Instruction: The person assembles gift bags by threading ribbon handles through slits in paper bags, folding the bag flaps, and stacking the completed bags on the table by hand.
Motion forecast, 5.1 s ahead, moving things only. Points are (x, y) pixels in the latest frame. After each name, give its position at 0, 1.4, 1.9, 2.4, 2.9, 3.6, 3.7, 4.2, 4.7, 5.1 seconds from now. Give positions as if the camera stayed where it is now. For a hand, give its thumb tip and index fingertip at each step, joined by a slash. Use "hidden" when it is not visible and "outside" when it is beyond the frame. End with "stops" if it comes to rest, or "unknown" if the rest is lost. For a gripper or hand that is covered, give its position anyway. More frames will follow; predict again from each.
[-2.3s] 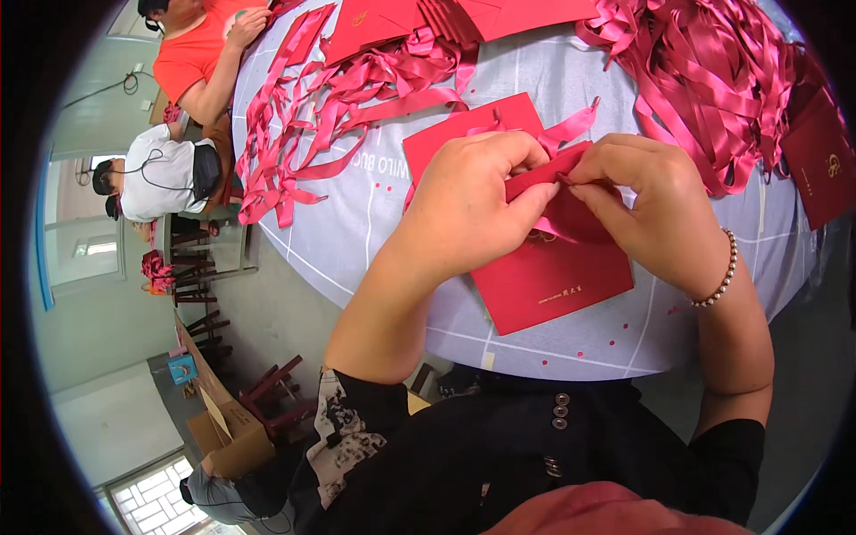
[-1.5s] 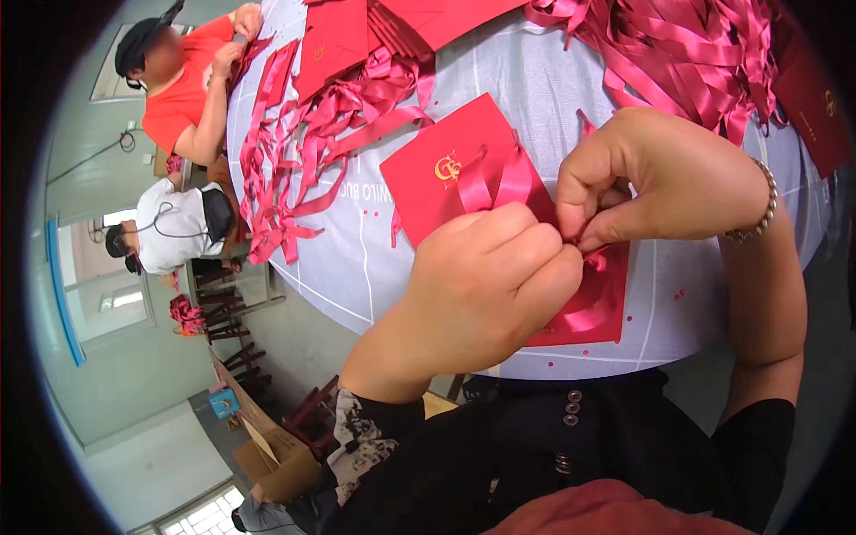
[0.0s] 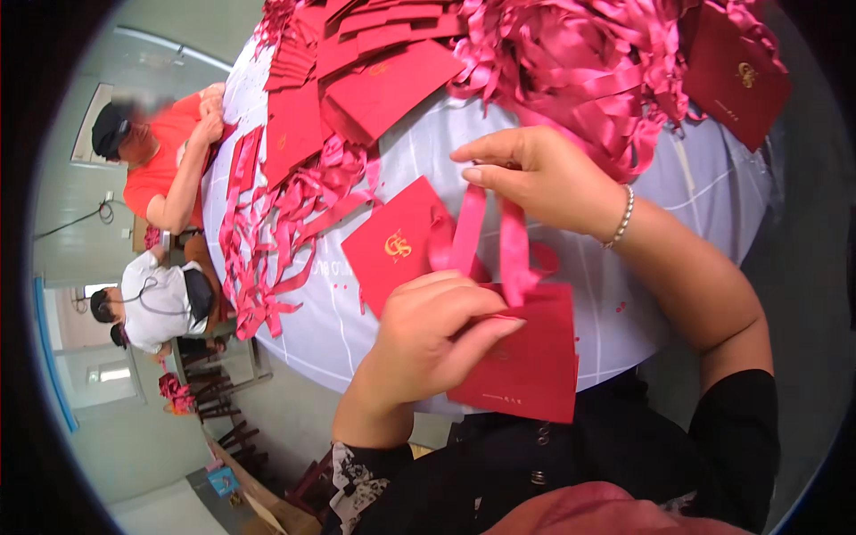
red paper gift bag: (524, 356) (715, 107) (734, 109) stops
red paper gift bag: (399, 251) (433, 255) (436, 259) (455, 270) (500, 293) (518, 285) (517, 285) (505, 282) (499, 273) (498, 274)
pink satin ribbon handle: (514, 247) (728, 52) hidden hidden hidden hidden hidden hidden hidden hidden
pink satin ribbon: hidden hidden hidden hidden hidden (511, 82) (513, 82) (462, 159) (452, 173) (449, 177)
left hand: (511, 329)/(499, 313) (439, 224)/(384, 182) (421, 216)/(395, 180) (429, 224)/(415, 194) (465, 259)/(446, 238) (477, 258)/(462, 248) (477, 257)/(460, 248) (453, 250)/(440, 249) (434, 232)/(443, 227) (436, 234)/(442, 227)
right hand: (468, 177)/(453, 164) (736, 104)/(740, 93) (459, 242)/(412, 180) (496, 231)/(468, 192) (490, 242)/(468, 218) (520, 110)/(502, 100) (523, 108)/(509, 99) (487, 229)/(451, 223) (484, 226)/(468, 220) (473, 234)/(464, 229)

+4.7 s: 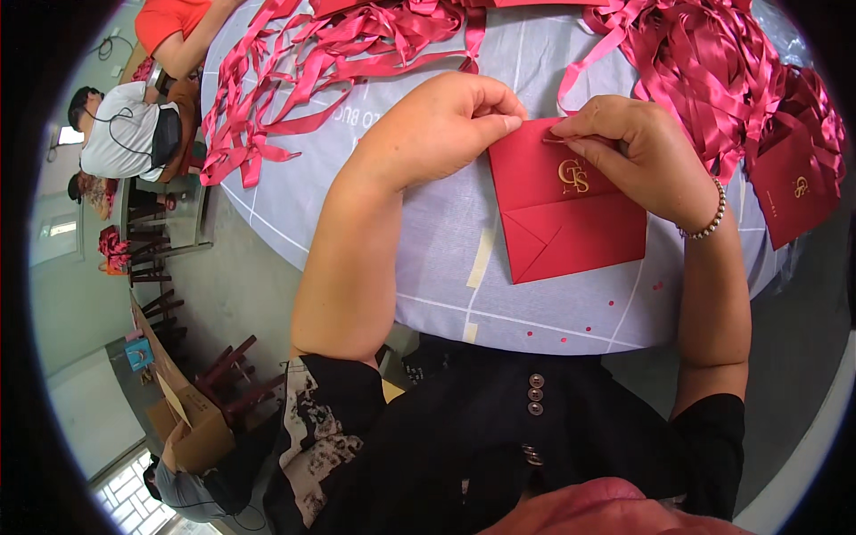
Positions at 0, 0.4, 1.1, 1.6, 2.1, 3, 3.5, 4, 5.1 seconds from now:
red paper gift bag: (567, 201) (569, 201) (567, 204) (559, 211) (588, 214) (583, 242) (581, 269) (582, 237) (543, 218)
pink satin ribbon: (572, 80) (570, 81) (567, 73) (580, 68) (576, 57) (580, 68) (588, 127) (591, 189) (588, 140)
left hand: (512, 127)/(519, 128) (517, 130)/(520, 127) (525, 128)/(523, 130) (530, 126)/(534, 121) (548, 149)/(557, 138) (565, 182)/(577, 153) (597, 200)/(589, 189) (557, 182)/(574, 161) (490, 166)/(498, 140)
right hand: (578, 146)/(562, 133) (565, 148)/(555, 138) (563, 139)/(561, 135) (570, 143)/(557, 129) (581, 144)/(583, 133) (592, 155)/(600, 137) (598, 165)/(588, 147) (557, 158)/(583, 148) (680, 138)/(691, 135)

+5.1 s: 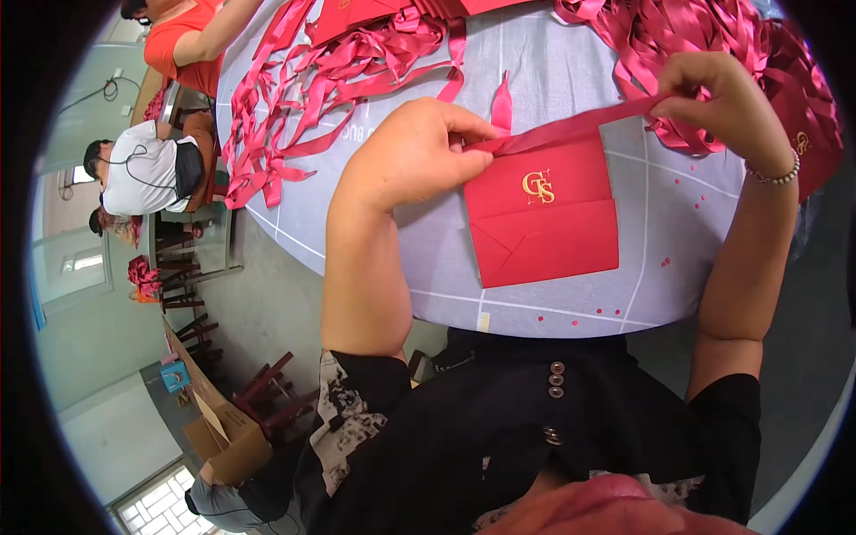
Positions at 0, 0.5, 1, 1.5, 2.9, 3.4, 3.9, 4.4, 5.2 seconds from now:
red paper gift bag: (542, 207) (543, 214) (539, 197) (533, 200) (566, 192) (577, 206) (554, 259) (560, 262) (560, 224)
pink satin ribbon: (575, 127) (608, 128) (566, 169) (546, 167) (587, 161) (588, 180) (579, 219) (580, 215) (561, 82)
left hand: (485, 165)/(490, 140) (536, 133)/(537, 124) (519, 137)/(512, 134) (515, 146)/(517, 125) (557, 160)/(563, 139) (568, 174)/(563, 156) (562, 210)/(565, 196) (570, 206)/(573, 191) (489, 128)/(521, 104)
right hand: (663, 110)/(674, 105) (694, 109)/(682, 67) (595, 114)/(599, 122) (559, 125)/(559, 126) (583, 151)/(583, 126) (595, 132)/(593, 127) (581, 132)/(595, 120) (556, 128)/(542, 118) (638, 29)/(624, 18)

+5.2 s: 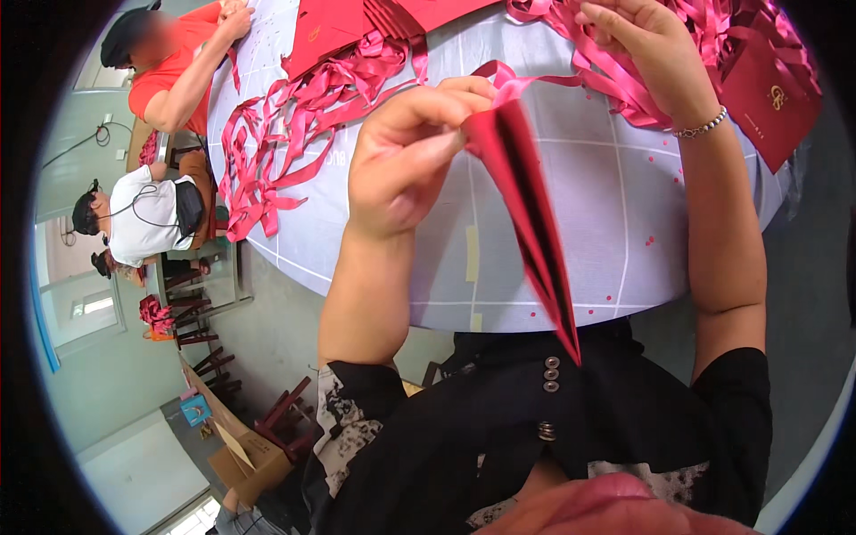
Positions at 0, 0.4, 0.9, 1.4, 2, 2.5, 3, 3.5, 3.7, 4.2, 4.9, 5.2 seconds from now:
red paper gift bag: (532, 221) (530, 135) (536, 169) (541, 164) (551, 174) (563, 178) (562, 190) (560, 182) (549, 182) (541, 181) (539, 187) (533, 188)
pink satin ribbon: (506, 83) (451, 106) (460, 102) (460, 102) (488, 99) (491, 83) (486, 91) (479, 90) (480, 85) (477, 82) (474, 79) (472, 75)
pink satin ribbon: (595, 74) (579, 70) (565, 76) (529, 59) hidden hidden hidden (612, 157) (612, 161) (613, 170) (636, 124) (637, 123)
left hand: (438, 141)/(463, 113) (420, 96)/(432, 82) (425, 96)/(423, 91) (478, 130)/(470, 130) (508, 142)/(490, 121) (511, 136)/(494, 110) (517, 154)/(503, 129) (488, 152)/(487, 137) (481, 150)/(483, 130) (471, 149)/(472, 125) (468, 148)/(470, 122) (469, 142)/(471, 119)
right hand: (580, 15)/(565, 7) (579, 91)/(594, 83) (586, 101)/(610, 100) (537, 66)/(541, 56) (528, 136)/(524, 129) (546, 105)/(552, 101) (544, 119)/(550, 114) (531, 106)/(513, 93) (531, 128)/(510, 125) (519, 117)/(507, 113) (496, 124)/(491, 118) (499, 118)/(498, 113)

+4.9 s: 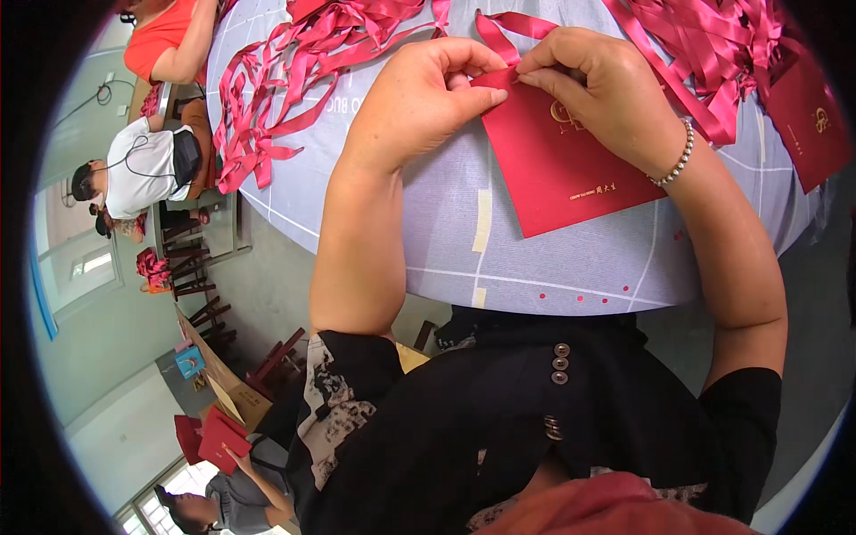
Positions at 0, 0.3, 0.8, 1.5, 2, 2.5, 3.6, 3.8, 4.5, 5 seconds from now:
red paper gift bag: (568, 154) (563, 154) (547, 146) (587, 151) (587, 173) (598, 184) (533, 155) stops
pink satin ribbon: (511, 25) (509, 21) (510, 15) (520, 29) (529, 43) (531, 43) (514, 26) (502, 26) (495, 26) (490, 26)
pink satin ribbon: (689, 107) (689, 107) (683, 130) (585, 72) (580, 84) (627, 163) (565, 105) (561, 106) (576, 86) (571, 69)
left hand: (495, 100)/(500, 73) (497, 94)/(502, 69) (506, 83)/(508, 76) (532, 98)/(528, 77) (541, 112)/(540, 100) (545, 121)/(552, 110) (528, 80)/(518, 72) (509, 75)/(498, 77) (510, 78)/(506, 78) (511, 79)/(509, 80)
right hand: (532, 77)/(527, 70) (536, 72)/(534, 66) (533, 91)/(533, 84) (564, 81)/(562, 61) (575, 105)/(551, 55) (555, 91)/(553, 76) (613, 105)/(600, 83) (614, 103)/(607, 81) (659, 85)/(619, 72) outside

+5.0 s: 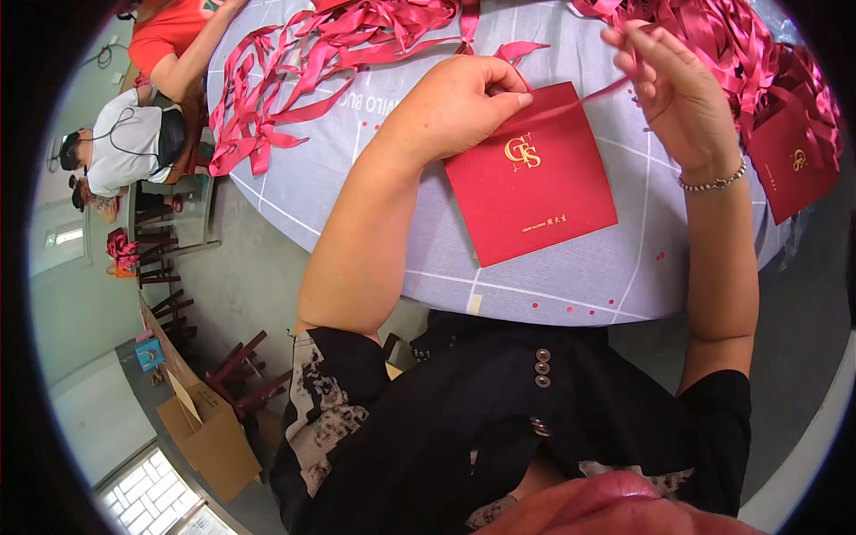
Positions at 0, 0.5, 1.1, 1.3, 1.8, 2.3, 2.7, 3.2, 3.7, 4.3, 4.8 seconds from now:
red paper gift bag: (531, 175) (531, 179) (543, 195) (544, 196) (545, 204) (549, 219) (553, 215) (549, 205) (580, 241) (577, 252) (578, 190)
pink satin ribbon: (515, 51) (517, 51) (519, 54) (520, 53) (529, 63) (554, 92) (547, 97) (534, 70) (539, 101) (542, 129) (544, 44)
pink satin ribbon: (582, 102) (546, 141) (554, 140) (550, 149) (565, 163) (581, 206) (572, 214) (550, 139) (591, 162) (562, 154) (577, 50)
left hand: (524, 103)/(520, 104) (531, 114)/(525, 108) (535, 119)/(535, 108) (535, 122)/(539, 113) (540, 132)/(540, 120) (557, 163)/(566, 152) (561, 164)/(564, 152) (547, 121)/(545, 126) (587, 182)/(590, 175) (581, 194)/(577, 189) (589, 123)/(570, 122)
right hand: (647, 32)/(615, 23) (571, 110)/(572, 106) (573, 121)/(576, 121) (572, 117)/(571, 116) (581, 129)/(584, 118) (589, 134)/(585, 127) (575, 142)/(577, 134) (595, 67)/(607, 93) (544, 96)/(519, 89) (541, 91)/(539, 93) (600, 99)/(587, 42)

